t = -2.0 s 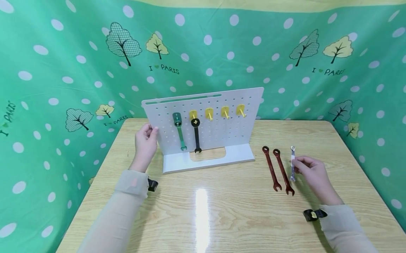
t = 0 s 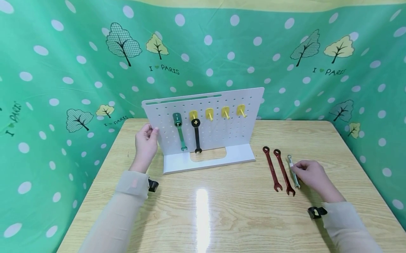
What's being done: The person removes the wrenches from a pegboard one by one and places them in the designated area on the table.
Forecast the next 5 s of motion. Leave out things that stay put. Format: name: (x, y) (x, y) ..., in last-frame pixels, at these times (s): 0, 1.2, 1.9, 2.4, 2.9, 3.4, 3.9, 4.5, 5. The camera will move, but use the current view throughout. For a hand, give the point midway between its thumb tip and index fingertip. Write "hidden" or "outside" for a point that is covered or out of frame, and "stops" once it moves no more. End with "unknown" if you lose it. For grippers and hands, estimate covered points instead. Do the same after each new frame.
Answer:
right hand: (292, 169) (293, 172) (295, 173) (289, 164) (277, 158) (266, 156) (251, 154) (240, 152) (230, 151)

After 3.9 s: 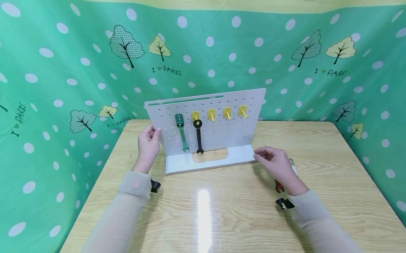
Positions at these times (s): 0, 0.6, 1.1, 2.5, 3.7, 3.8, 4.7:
right hand: (253, 155) (242, 153) (232, 152) (208, 144) (196, 139) (195, 138) (196, 142)

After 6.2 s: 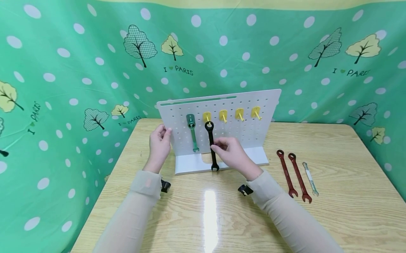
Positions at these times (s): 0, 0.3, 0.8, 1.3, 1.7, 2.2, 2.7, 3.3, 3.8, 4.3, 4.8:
large black wrench: (212, 145) (212, 147) (212, 149) (212, 150) (212, 149) (212, 148) (214, 148) (220, 150) (228, 152) (237, 154) (247, 157)
right hand: (208, 147) (208, 148) (209, 149) (208, 150) (208, 149) (208, 149) (210, 149) (216, 151) (224, 152) (234, 155) (243, 157)

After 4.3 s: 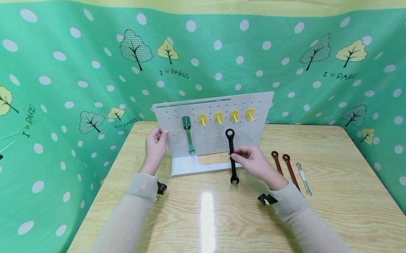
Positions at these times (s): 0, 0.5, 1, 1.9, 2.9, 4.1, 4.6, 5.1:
large black wrench: (232, 155) (242, 158) (248, 161) (267, 165) (285, 170) (312, 176) (318, 179) (317, 180)
right hand: (228, 156) (238, 158) (246, 160) (263, 163) (281, 167) (308, 173) (315, 175) (314, 176)

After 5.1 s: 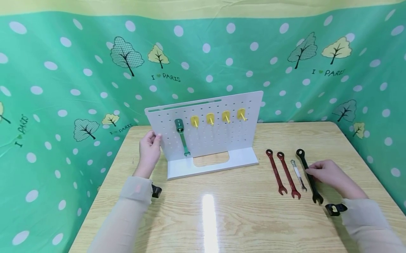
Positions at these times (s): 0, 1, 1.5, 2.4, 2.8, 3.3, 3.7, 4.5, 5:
right hand: (307, 172) (308, 175) (294, 161) (254, 153) (238, 151) (221, 149) (210, 148) (190, 144) (179, 142)

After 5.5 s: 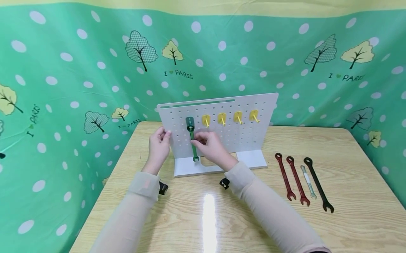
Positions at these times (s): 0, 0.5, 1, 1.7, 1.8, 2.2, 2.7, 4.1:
green wrench: (193, 143) (195, 148) (196, 151) (194, 151) (195, 151) (207, 152) (229, 152) (255, 155)
right hand: (188, 142) (190, 146) (190, 147) (188, 147) (189, 147) (201, 148) (225, 149) (252, 151)

